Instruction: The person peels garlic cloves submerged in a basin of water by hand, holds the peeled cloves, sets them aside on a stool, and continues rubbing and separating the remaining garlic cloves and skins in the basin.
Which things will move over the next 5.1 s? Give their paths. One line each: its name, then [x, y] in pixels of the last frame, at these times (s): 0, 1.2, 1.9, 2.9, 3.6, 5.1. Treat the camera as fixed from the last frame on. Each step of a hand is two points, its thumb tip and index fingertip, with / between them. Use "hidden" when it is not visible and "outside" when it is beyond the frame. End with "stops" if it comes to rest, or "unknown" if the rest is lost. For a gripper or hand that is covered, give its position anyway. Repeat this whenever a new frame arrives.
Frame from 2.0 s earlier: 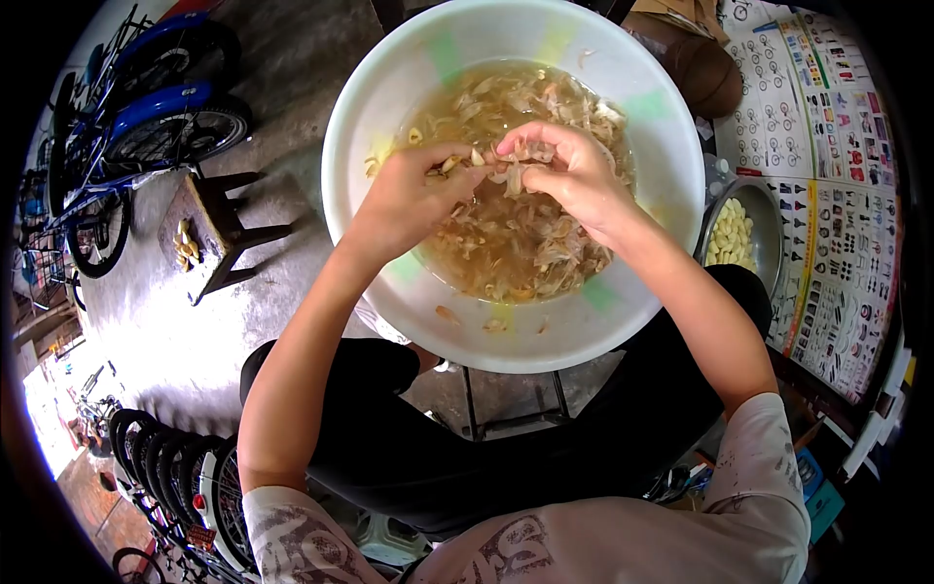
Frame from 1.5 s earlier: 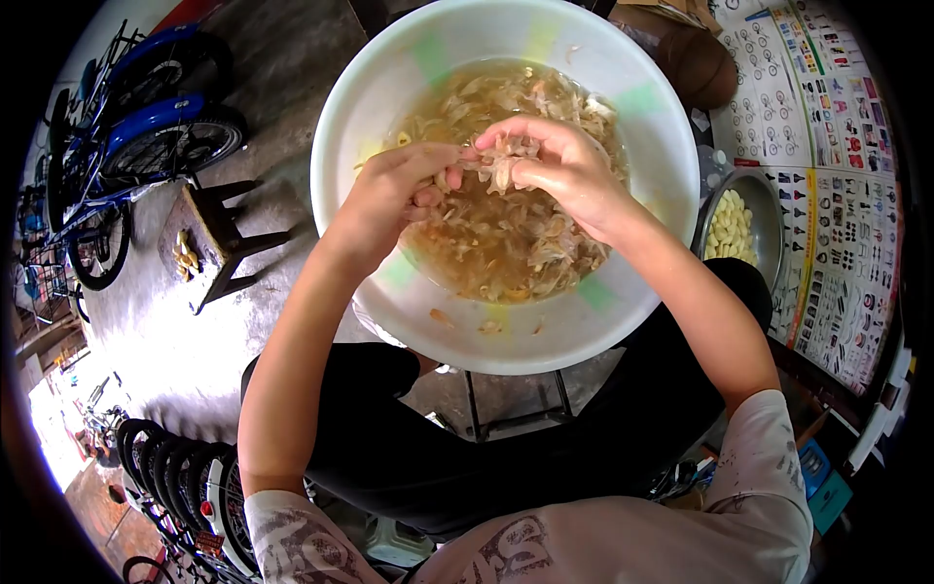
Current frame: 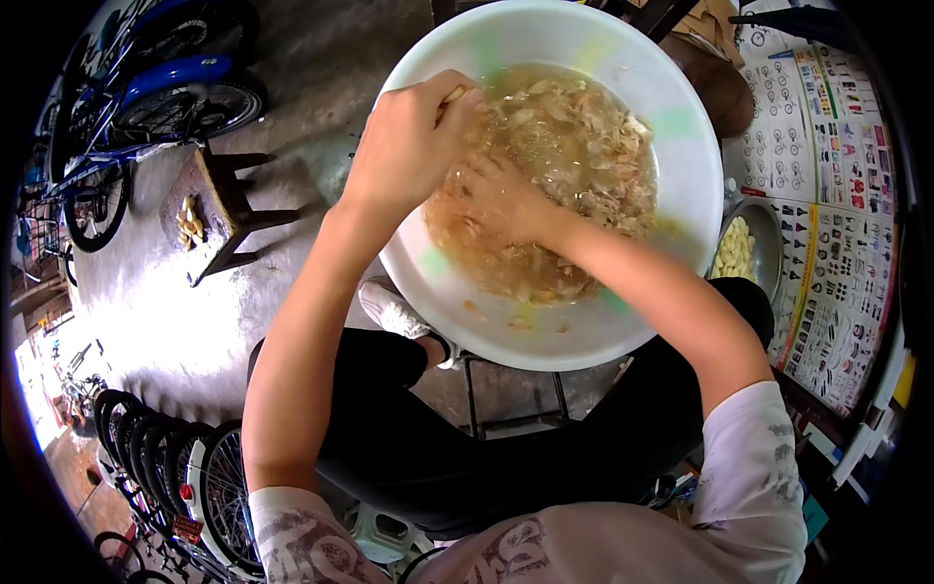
left hand: [474, 99]/[469, 96] [478, 100]/[469, 98] [476, 109]/[470, 103] [476, 106]/[471, 103] [480, 110]/[474, 103] [484, 116]/[481, 108]
right hand: [464, 240]/[433, 208] [472, 252]/[453, 235] [474, 214]/[454, 200] [530, 302]/[504, 285] [551, 293]/[509, 296] [538, 122]/[535, 82]

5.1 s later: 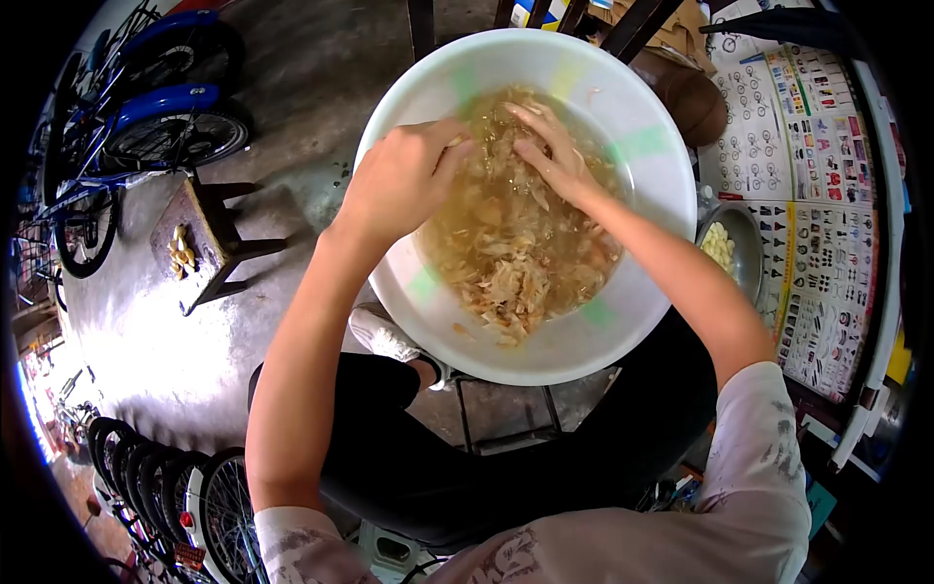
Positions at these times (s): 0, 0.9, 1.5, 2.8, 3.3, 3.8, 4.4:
clump of wet garlic skins: [511, 289] [511, 289] [511, 289] [511, 289] [488, 292] stops
left hand: [463, 147]/[460, 140] [467, 151]/[465, 145] [467, 158]/[468, 151] [487, 155]/[483, 152] [468, 141]/[464, 134] [443, 113]/[445, 108] [504, 229]/[497, 233]
right hand: [515, 149]/[511, 109] [590, 219]/[580, 185] [594, 216]/[580, 182] [562, 318]/[513, 231] [512, 327]/[465, 279] [494, 306]/[481, 290] [501, 319]/[458, 292]

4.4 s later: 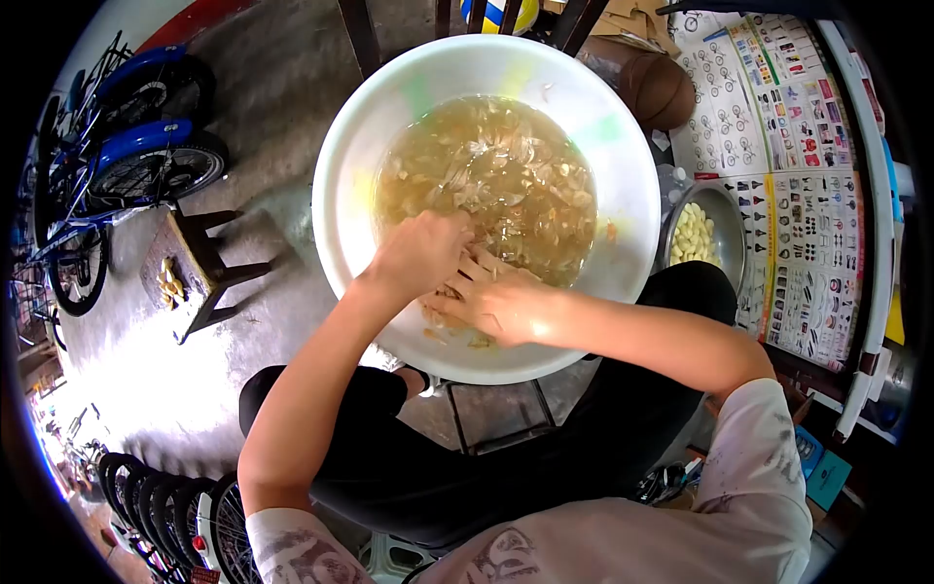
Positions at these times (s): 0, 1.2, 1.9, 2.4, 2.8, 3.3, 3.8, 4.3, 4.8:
clump of wet garlic skins: [455, 299] [469, 302] [471, 305] [484, 295] [487, 296] stops
left hand: [464, 234]/[459, 238] [481, 266]/[476, 267] [480, 270]/[472, 265] [469, 282]/[474, 271] [470, 282]/[477, 267] [471, 284]/[475, 268] [472, 283]/[476, 267] [470, 281]/[474, 268] [470, 279]/[478, 260]
right hand: [472, 322]/[427, 299] [544, 212]/[533, 173] [512, 217]/[522, 194] [414, 197]/[397, 156] [419, 192]/[384, 179] [429, 180]/[402, 164] [437, 138]/[439, 143] [516, 117]/[502, 153] [544, 302]/[523, 241]

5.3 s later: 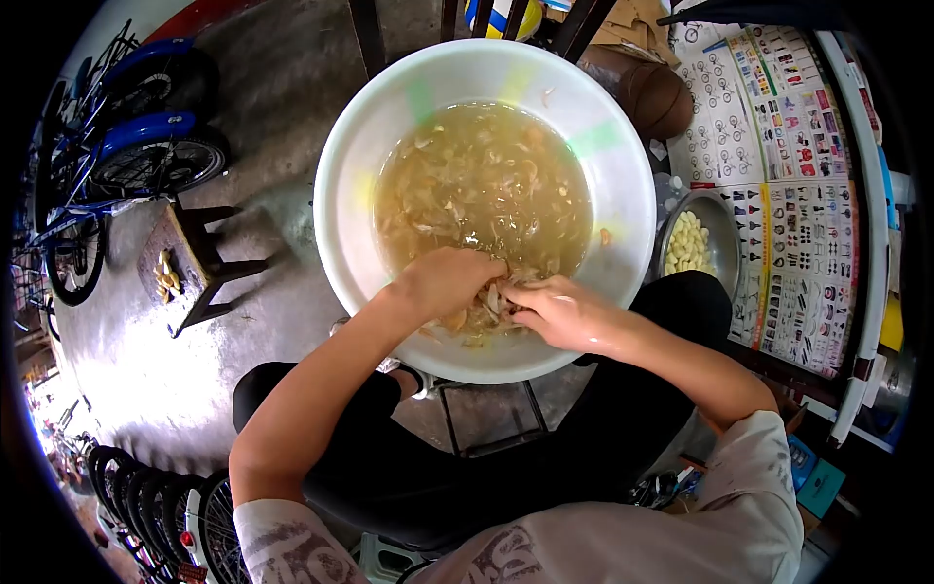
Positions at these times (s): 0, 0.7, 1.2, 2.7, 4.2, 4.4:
right hand: [522, 306]/[508, 286] [422, 242]/[398, 156] [398, 244]/[378, 238] [525, 158]/[524, 169] [438, 217]/[443, 184] [407, 216]/[402, 191]

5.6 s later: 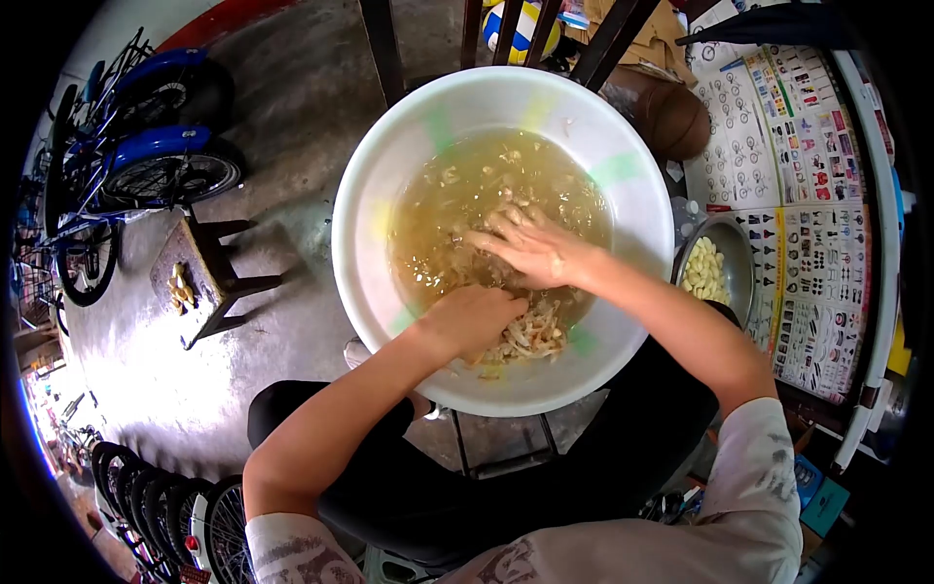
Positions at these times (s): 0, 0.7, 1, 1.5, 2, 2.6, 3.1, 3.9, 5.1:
handful of garlic cloves: hidden hidden hidden hidden hidden [480, 224] [466, 192] [423, 182] [432, 204]
clump of wet garlic skins: [525, 333] [529, 330] [527, 333] [526, 332] [521, 333] [498, 320] stops
left hand: [491, 328]/[506, 317] [492, 331]/[505, 318] [493, 332]/[508, 315] [491, 331]/[504, 319] [496, 317]/[507, 304] [487, 185]/[507, 214] [488, 188]/[492, 206] [446, 168]/[456, 185] [462, 203]/[462, 191]
right hand: [515, 264]/[463, 229] [500, 210]/[491, 146] [557, 253]/[534, 207] [556, 270]/[547, 264] [570, 265]/[573, 269] [546, 208]/[536, 206] [540, 242]/[540, 223] [473, 261]/[475, 206] [486, 201]/[475, 199]

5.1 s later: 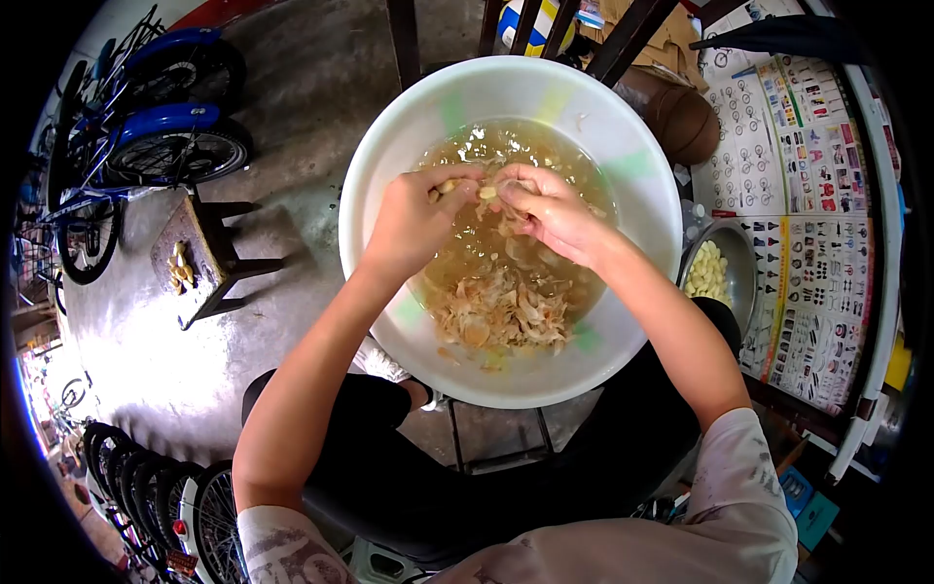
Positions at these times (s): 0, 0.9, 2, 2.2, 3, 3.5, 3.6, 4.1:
handful of garlic cloves: [444, 188] [446, 209] [444, 205] [441, 205] [443, 192] [447, 191] [445, 188] [434, 187]
pale garlic clove: hidden hidden [543, 186] [540, 183] [537, 208] [540, 174] hidden hidden
left hand: [474, 188]/[474, 177] [458, 208]/[442, 211] [442, 213]/[449, 195] [441, 211]/[448, 194] [449, 197]/[442, 190] [458, 195]/[443, 197] [458, 191]/[441, 195] [455, 184]/[455, 180]
right hand: [497, 189]/[487, 186] [537, 203]/[539, 186] [540, 196]/[528, 190] [536, 194]/[528, 189] [526, 181]/[518, 195] [531, 158]/[528, 167] [539, 145]/[533, 159] [496, 202]/[483, 194]

